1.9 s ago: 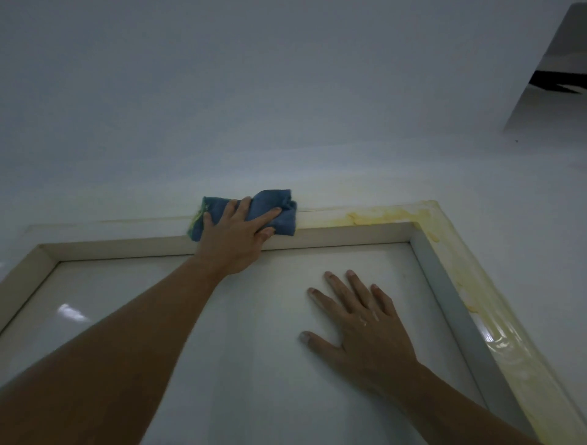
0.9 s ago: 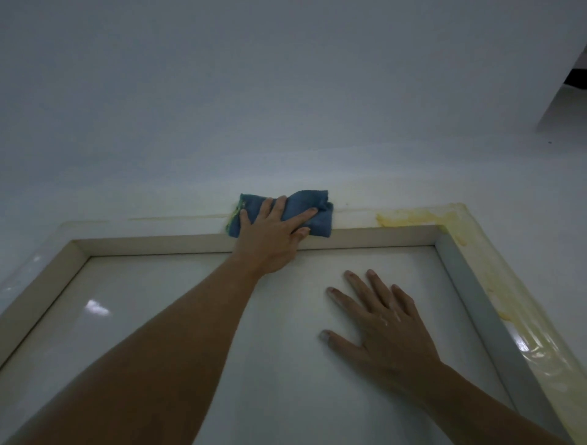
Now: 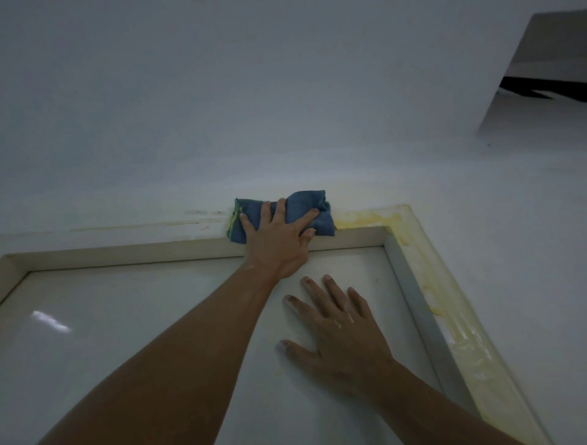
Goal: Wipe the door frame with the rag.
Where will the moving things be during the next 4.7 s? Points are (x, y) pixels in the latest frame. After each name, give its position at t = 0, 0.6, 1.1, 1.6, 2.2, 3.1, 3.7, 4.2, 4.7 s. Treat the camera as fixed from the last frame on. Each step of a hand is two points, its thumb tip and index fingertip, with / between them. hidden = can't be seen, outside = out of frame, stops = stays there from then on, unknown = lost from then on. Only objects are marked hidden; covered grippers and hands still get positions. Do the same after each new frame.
blue rag with green trim: (282, 217) (310, 213) (319, 211) (352, 209) (378, 212) (385, 215) (410, 232) (406, 226) (421, 247)
left hand: (311, 226)/(315, 203) (339, 223)/(343, 201) (349, 223)/(352, 201) (378, 221)/(387, 203) (402, 219)/(410, 212) (392, 220)/(364, 203) (415, 225)/(414, 209) (449, 228)/(413, 205) (455, 252)/(433, 220)
right hand: (282, 339)/(288, 289) (315, 345)/(313, 298) (382, 259)/(377, 256) (466, 245)/(469, 227) (461, 245)/(454, 218) (440, 244)/(430, 240) (463, 227)/(449, 210) (464, 232)/(451, 211) (476, 243)/(455, 219)

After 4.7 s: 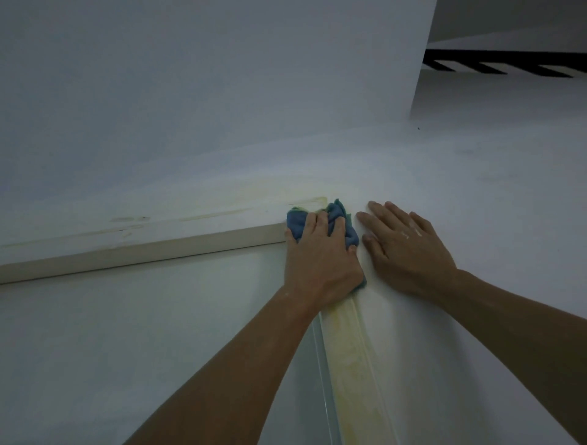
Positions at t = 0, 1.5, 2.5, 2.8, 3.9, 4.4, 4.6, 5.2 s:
blue rag with green trim: (325, 240) (316, 254) (313, 241) (315, 240) (338, 312) (345, 332) (347, 342) (362, 409)
left hand: (351, 244)/(339, 212) (335, 250)/(330, 229) (333, 226)/(326, 204) (337, 229)/(324, 204) (355, 296)/(342, 259) (370, 336)/(346, 285) (373, 348)/(349, 296) (391, 421)/(366, 353)
right hand: (369, 233)/(361, 210) (388, 258)/(374, 231) (391, 272)/(377, 244) (389, 274)/(376, 243) (396, 310)/(383, 271) (404, 326)/(391, 284) (411, 340)/(397, 296) (432, 396)/(411, 338)

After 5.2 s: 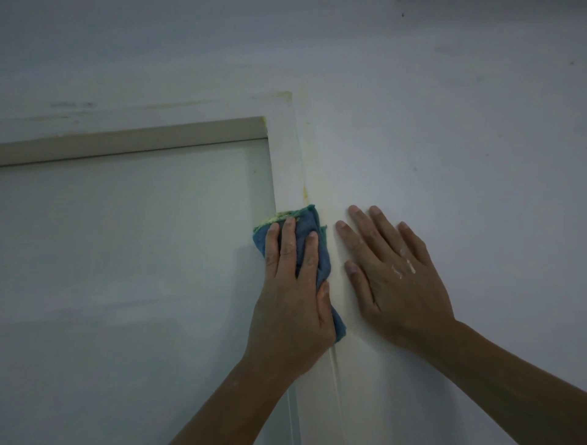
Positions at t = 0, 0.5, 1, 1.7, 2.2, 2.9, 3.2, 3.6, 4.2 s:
blue rag with green trim: (300, 269) (304, 301) (302, 298) (285, 174) (284, 162) (307, 345) (315, 391) outside (305, 343)
left hand: (320, 276)/(308, 232) (329, 306)/(315, 259) (321, 278)/(312, 264) (301, 163)/(291, 123) (300, 149)/(291, 126) (323, 324)/(318, 274) (353, 389)/(326, 322) outside/(312, 385) (316, 327)/(290, 281)
right hand: (353, 260)/(347, 222) (360, 279)/(354, 237) (358, 269)/(351, 228) (358, 233)/(346, 203) (359, 234)/(350, 200) (359, 284)/(355, 242) (360, 315)/(353, 270) (366, 344)/(357, 294) (372, 361)/(362, 312)

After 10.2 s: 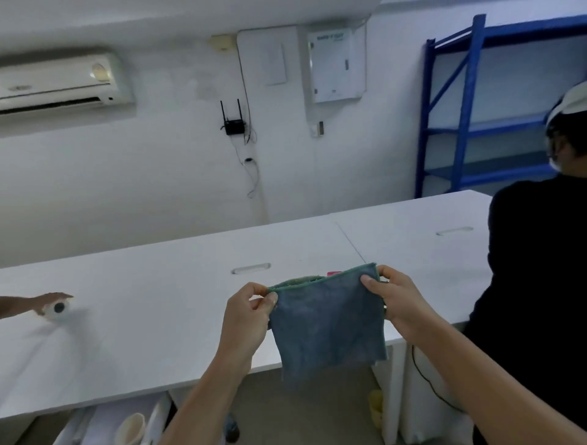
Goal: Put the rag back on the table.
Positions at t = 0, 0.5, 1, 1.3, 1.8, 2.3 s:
blue rag with green trim: (327, 323) (336, 304) (350, 305) (357, 300) (357, 311) (357, 309)
left hand: (273, 293)/(275, 298) (296, 291)/(298, 294) (318, 296)/(320, 297) (328, 289)/(330, 290) (346, 316)/(343, 300) (344, 313)/(338, 299)
right hand: (362, 277)/(358, 276) (361, 277)/(360, 279) (368, 285)/(368, 286) (372, 282)/(372, 283) (370, 313)/(366, 300) (368, 311)/(365, 298)

